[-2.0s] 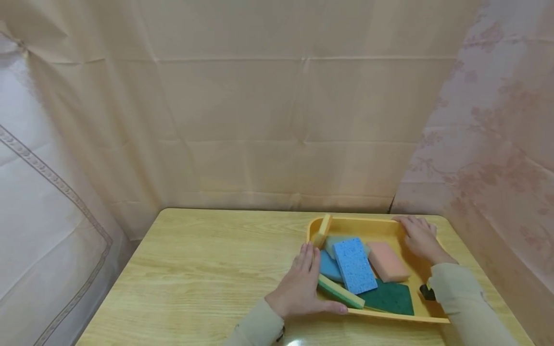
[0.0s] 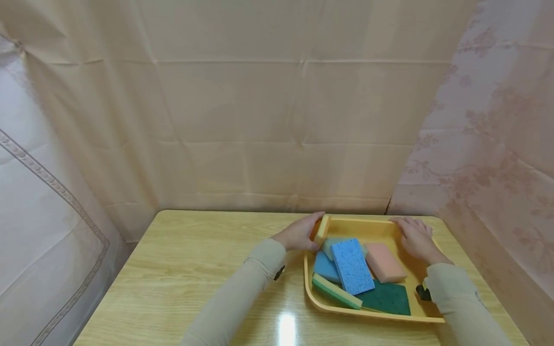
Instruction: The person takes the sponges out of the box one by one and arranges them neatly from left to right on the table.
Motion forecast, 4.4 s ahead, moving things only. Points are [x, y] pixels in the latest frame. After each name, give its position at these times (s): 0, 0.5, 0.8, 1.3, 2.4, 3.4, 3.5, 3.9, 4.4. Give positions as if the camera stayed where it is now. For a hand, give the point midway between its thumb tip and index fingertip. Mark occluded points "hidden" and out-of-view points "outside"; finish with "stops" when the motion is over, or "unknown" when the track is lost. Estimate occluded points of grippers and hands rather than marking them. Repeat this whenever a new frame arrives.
yellow sponge: [322, 230] [323, 230] [323, 229] [325, 226] [315, 226] [294, 218] [290, 218] [266, 214] [239, 208]
left hand: [323, 229] [323, 229] [324, 229] [326, 224] [319, 229] [297, 218] [292, 218] [267, 215] [240, 208]

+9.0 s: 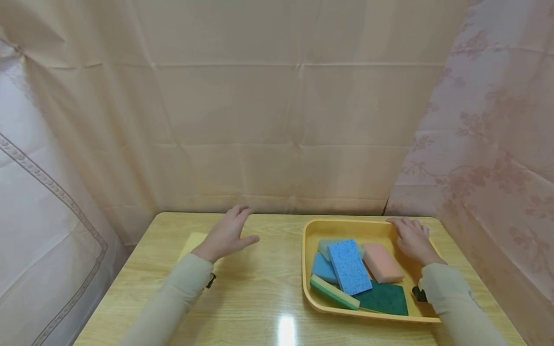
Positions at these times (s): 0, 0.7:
left hand: [257, 223] [295, 229]

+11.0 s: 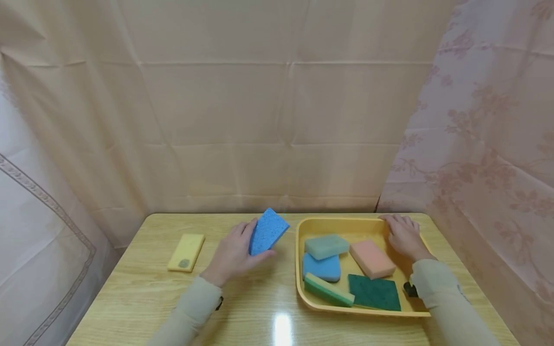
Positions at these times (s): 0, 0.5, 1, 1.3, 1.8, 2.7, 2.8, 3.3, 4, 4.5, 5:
blue speckled sponge: [267, 232] [247, 233] [228, 232] [223, 236] [219, 244] stops
left hand: [266, 236] [245, 236] [227, 237] [222, 242] [218, 256] [219, 260] [220, 261] [221, 262] [220, 261] stops

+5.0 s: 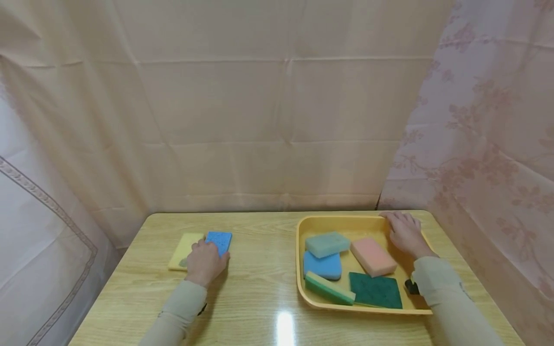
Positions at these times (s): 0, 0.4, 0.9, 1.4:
left hand: [219, 256] [225, 255] [249, 253] [273, 249]

